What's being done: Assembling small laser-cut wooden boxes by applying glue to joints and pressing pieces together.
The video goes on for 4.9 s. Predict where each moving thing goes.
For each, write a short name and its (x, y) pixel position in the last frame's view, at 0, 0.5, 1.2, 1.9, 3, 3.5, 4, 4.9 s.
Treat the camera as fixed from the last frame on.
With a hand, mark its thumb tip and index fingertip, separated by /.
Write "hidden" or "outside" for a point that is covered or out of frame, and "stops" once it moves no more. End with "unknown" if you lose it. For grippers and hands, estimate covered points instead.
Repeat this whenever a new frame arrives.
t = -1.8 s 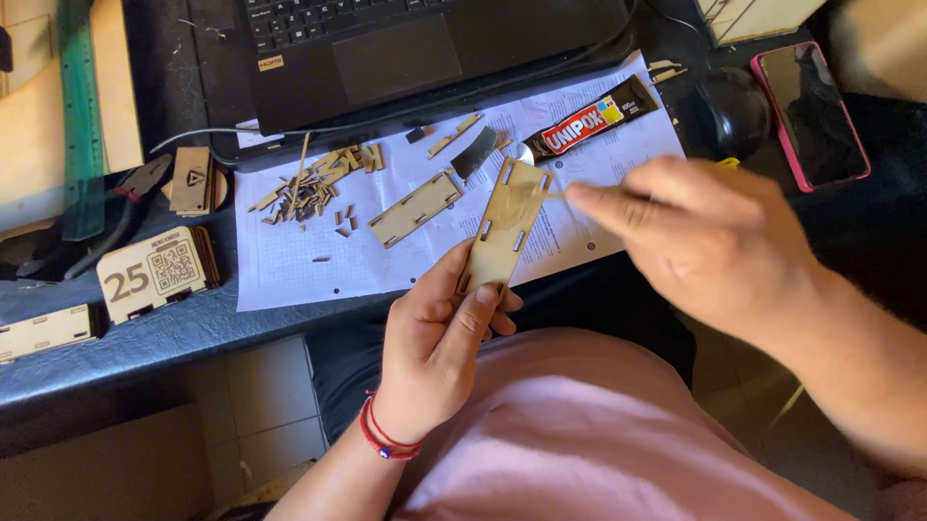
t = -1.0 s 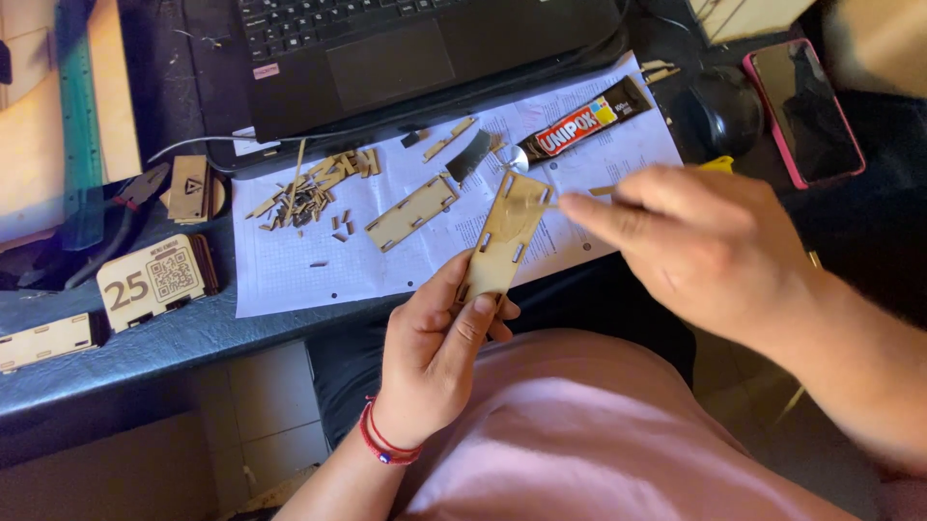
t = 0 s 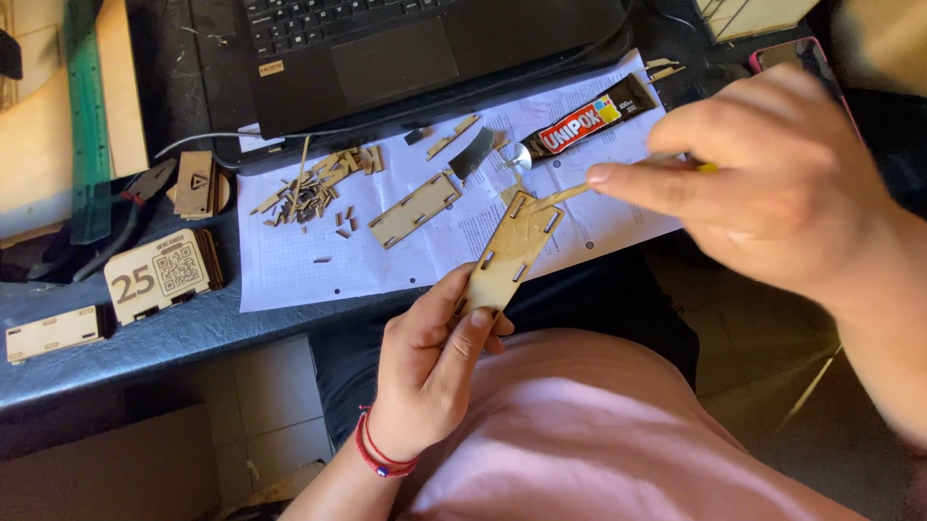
slotted rectangular wooden panel: (510, 256) (511, 259) (511, 261) (512, 273) (516, 282) (519, 272) (524, 271) (522, 255)
thin wooden glue stick: (597, 184) (579, 201) (585, 218) (617, 200) (611, 239) (584, 234) (577, 274) (561, 300)
left hand: (478, 316)/(484, 268) (480, 318)/(486, 272) (476, 318)/(486, 273) (472, 321)/(495, 287) (471, 325)/(491, 292) (476, 321)/(498, 291) (483, 321)/(501, 284) (507, 320)/(515, 279)
right hand: (648, 155)/(595, 179) (625, 180)/(574, 197) (634, 204)/(587, 216) (648, 139)/(605, 188) (642, 188)/(603, 223) (637, 221)/(589, 230) (627, 263)/(584, 268) (597, 307)/(559, 289)

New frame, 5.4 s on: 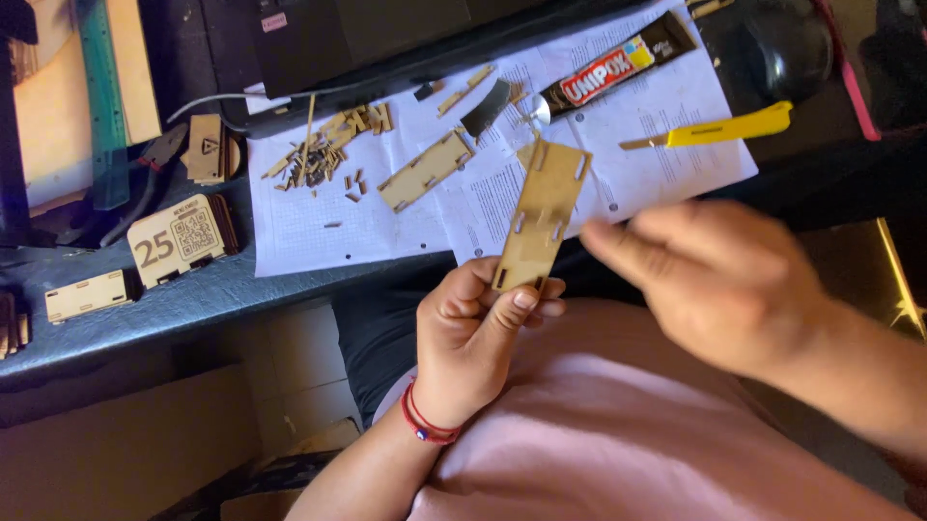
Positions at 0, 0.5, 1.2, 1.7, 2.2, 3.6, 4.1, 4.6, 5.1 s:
slotted rectangular wooden panel: (542, 217) (523, 205) (530, 210) (412, 190) (388, 168) (391, 145) (395, 147) (434, 151) (462, 142)
thin wooden glue stick: (591, 232) (569, 273) (567, 250) (561, 68) (539, 25) (578, 151) (570, 157) (596, 112) (610, 84)
left hand: (529, 294)/(531, 279) (519, 281)/(518, 280) (518, 278)/(525, 255) (425, 247)/(427, 231) (396, 227)/(400, 211) (389, 205)/(397, 193) (391, 208)/(397, 192) (425, 208)/(437, 195) (450, 196)/(463, 194)
right hand: (631, 246)/(591, 229) (604, 287)/(570, 266) (611, 259)/(571, 240) (605, 94)/(569, 56) (551, 23)/(522, 12) (604, 158)/(578, 147) (587, 165)/(567, 147) (607, 141)/(588, 116) (614, 114)/(592, 90)

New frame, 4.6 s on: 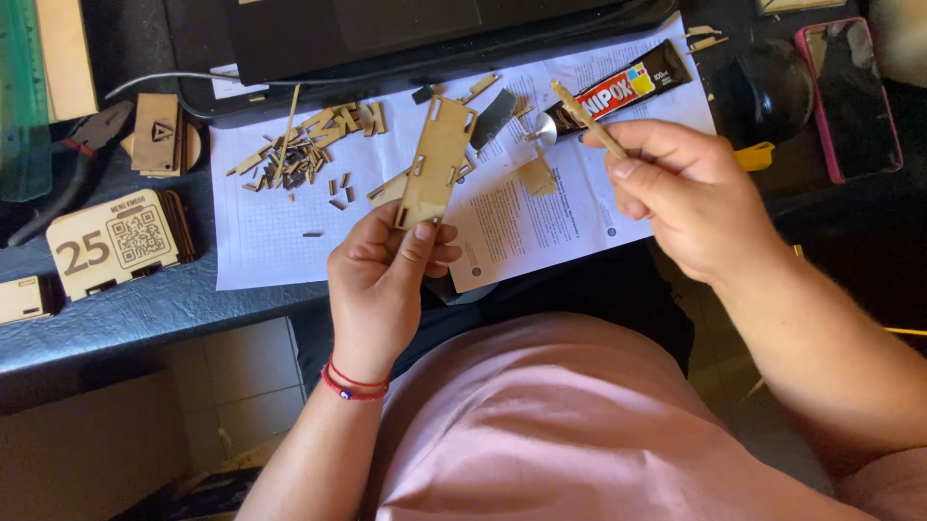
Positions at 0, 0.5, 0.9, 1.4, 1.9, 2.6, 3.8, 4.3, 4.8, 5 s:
slotted rectangular wooden panel: (436, 164) (465, 156) (437, 172) (447, 167) (463, 169) (463, 159) (452, 173) (457, 187) (483, 168) (484, 161)
thin wooden glue stick: (604, 137) (627, 113) (623, 110) (589, 150) (574, 165) (571, 166) (604, 70) (592, 115) (577, 168) (571, 191)
left hand: (424, 225)/(434, 209) (450, 213)/(461, 210) (425, 228)/(435, 216) (432, 228)/(441, 217) (447, 239)/(447, 217) (444, 230)/(444, 209) (434, 234)/(441, 220) (440, 244)/(447, 224) (456, 244)/(480, 217) (466, 242)/(484, 219)
right hand: (613, 168)/(594, 141) (630, 145)/(607, 117) (639, 124)/(599, 129) (596, 169)/(609, 183) (580, 169)/(570, 171) (577, 167)/(574, 188) (616, 77)/(588, 112) unknown

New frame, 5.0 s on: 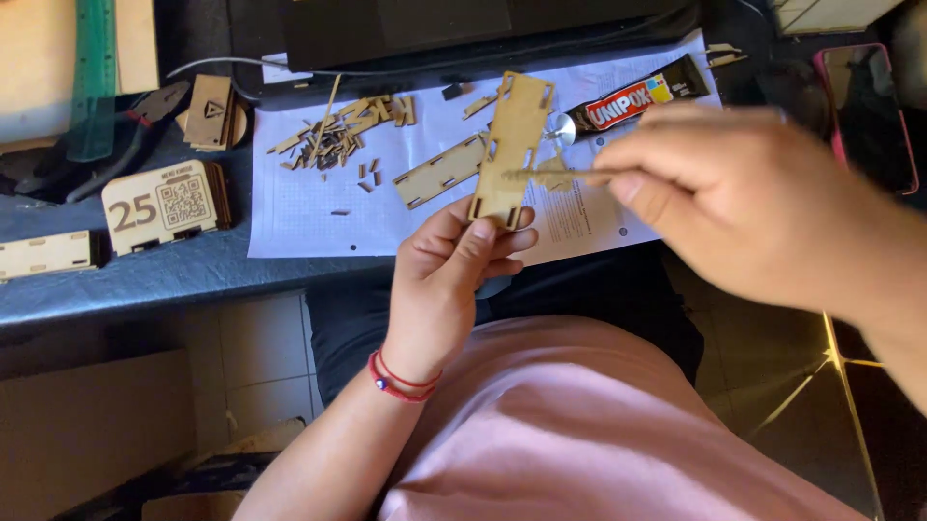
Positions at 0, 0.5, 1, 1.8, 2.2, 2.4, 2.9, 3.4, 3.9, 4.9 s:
slotted rectangular wooden panel: (511, 149) (526, 150) (540, 152) (548, 152) (547, 155) (551, 156) (556, 162) (542, 160) (540, 161) (569, 170)
thin wooden glue stick: (591, 175) (582, 203) (587, 219) (613, 197) (614, 210) (614, 191) (609, 212) (612, 232) (624, 213) (610, 232)
left hand: (490, 222)/(507, 205) (498, 228)/(513, 220) (508, 237)/(520, 206) (520, 237)/(531, 214) (520, 238)/(529, 225) (526, 240)/(532, 230) (507, 242)/(535, 221) (499, 242)/(516, 215) (498, 246)/(516, 218) (524, 254)/(543, 219)
right hand: (615, 181)/(592, 168) (615, 202)/(586, 194) (602, 225)/(585, 232) (632, 203)/(610, 208) (629, 194)/(611, 190) (628, 192)/(610, 179) (626, 205)/(606, 197) (614, 219)/(604, 217) (630, 206)/(627, 203) (619, 221)/(610, 223)

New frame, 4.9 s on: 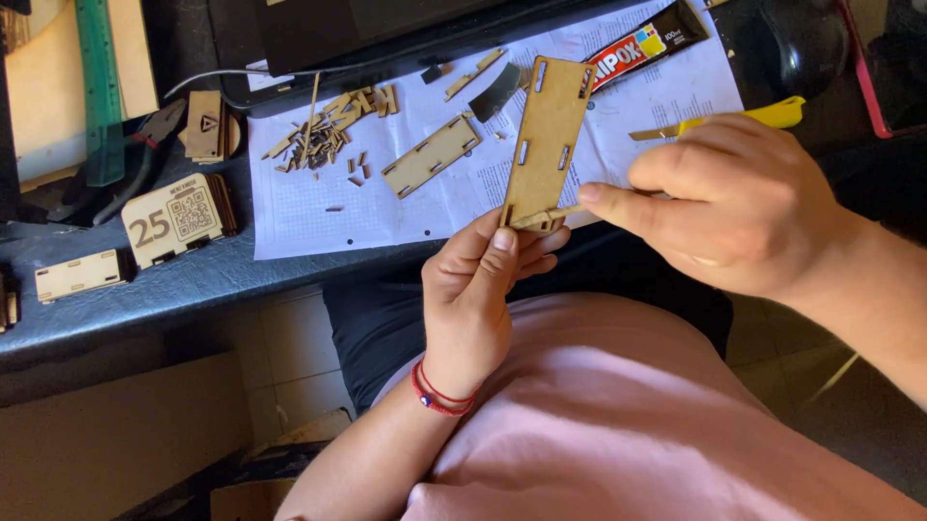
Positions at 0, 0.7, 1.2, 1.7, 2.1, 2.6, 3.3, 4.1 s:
slotted rectangular wooden panel: (546, 145) (541, 148) (536, 149) (546, 158) (550, 166) (540, 183) (536, 185) (507, 200)
thin wooden glue stick: (591, 205) (583, 217) (582, 227) (600, 166) (733, 90) (678, 175) (645, 136) (631, 129)
left hand: (506, 236)/(527, 198) (533, 245)/(536, 213) (522, 239)/(533, 211) (528, 241)/(541, 221) (530, 247)/(542, 230) (524, 251)/(535, 235) (516, 253)/(531, 245) (476, 261)/(492, 252)
right hand: (599, 193)/(589, 196) (603, 212)/(578, 204) (598, 221)/(573, 209) (612, 154)/(602, 153) (765, 87)/(754, 52) (690, 166)/(685, 151) (645, 135)/(641, 126) (641, 112)/(627, 117)

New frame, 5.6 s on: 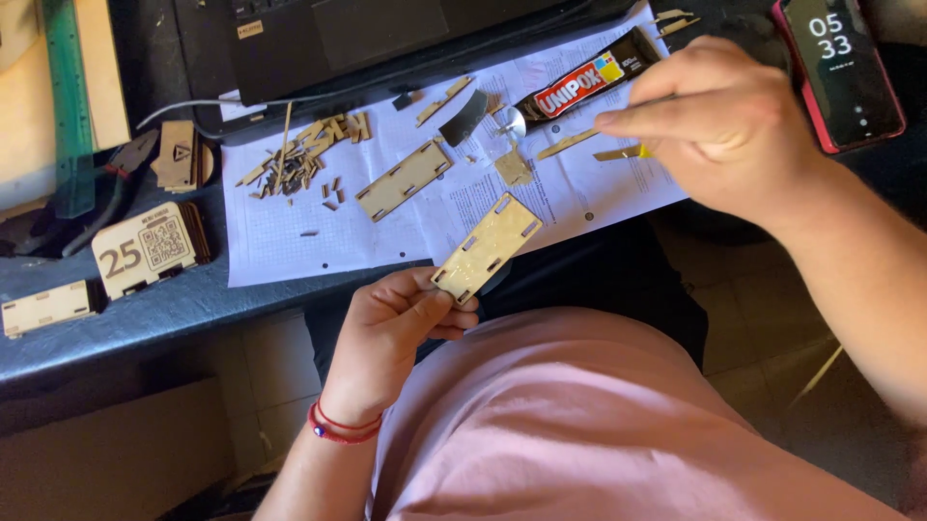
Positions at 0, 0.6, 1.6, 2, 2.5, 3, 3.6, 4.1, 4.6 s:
slotted rectangular wooden panel: (487, 249) (395, 254) (321, 247) (311, 253) (393, 250) (458, 248) (464, 239) (459, 236) (438, 229)
thin wooden glue stick: (598, 130) (589, 129) (565, 147) (553, 146) stops
slotted rectangular wooden panel: (404, 179) (404, 179) (404, 179) (405, 192) (406, 210) (429, 210) (429, 210) (401, 188) (368, 181)
left hand: (447, 298)/(465, 282) (373, 310)/(384, 290) (303, 303)/(313, 295) (291, 311)/(298, 291) (347, 296)/(369, 292) (399, 265)/(414, 240) (399, 251)/(395, 250) (374, 228)/(360, 199) (341, 230)/(323, 200)
right hand: (635, 104)/(604, 122) (604, 127)/(591, 121) (545, 145)/(534, 142) (425, 195)/(387, 170) (456, 210)/(428, 175) (524, 231)/(494, 187) (532, 222)/(507, 189) (511, 235)/(492, 197) (474, 234)/(460, 189)

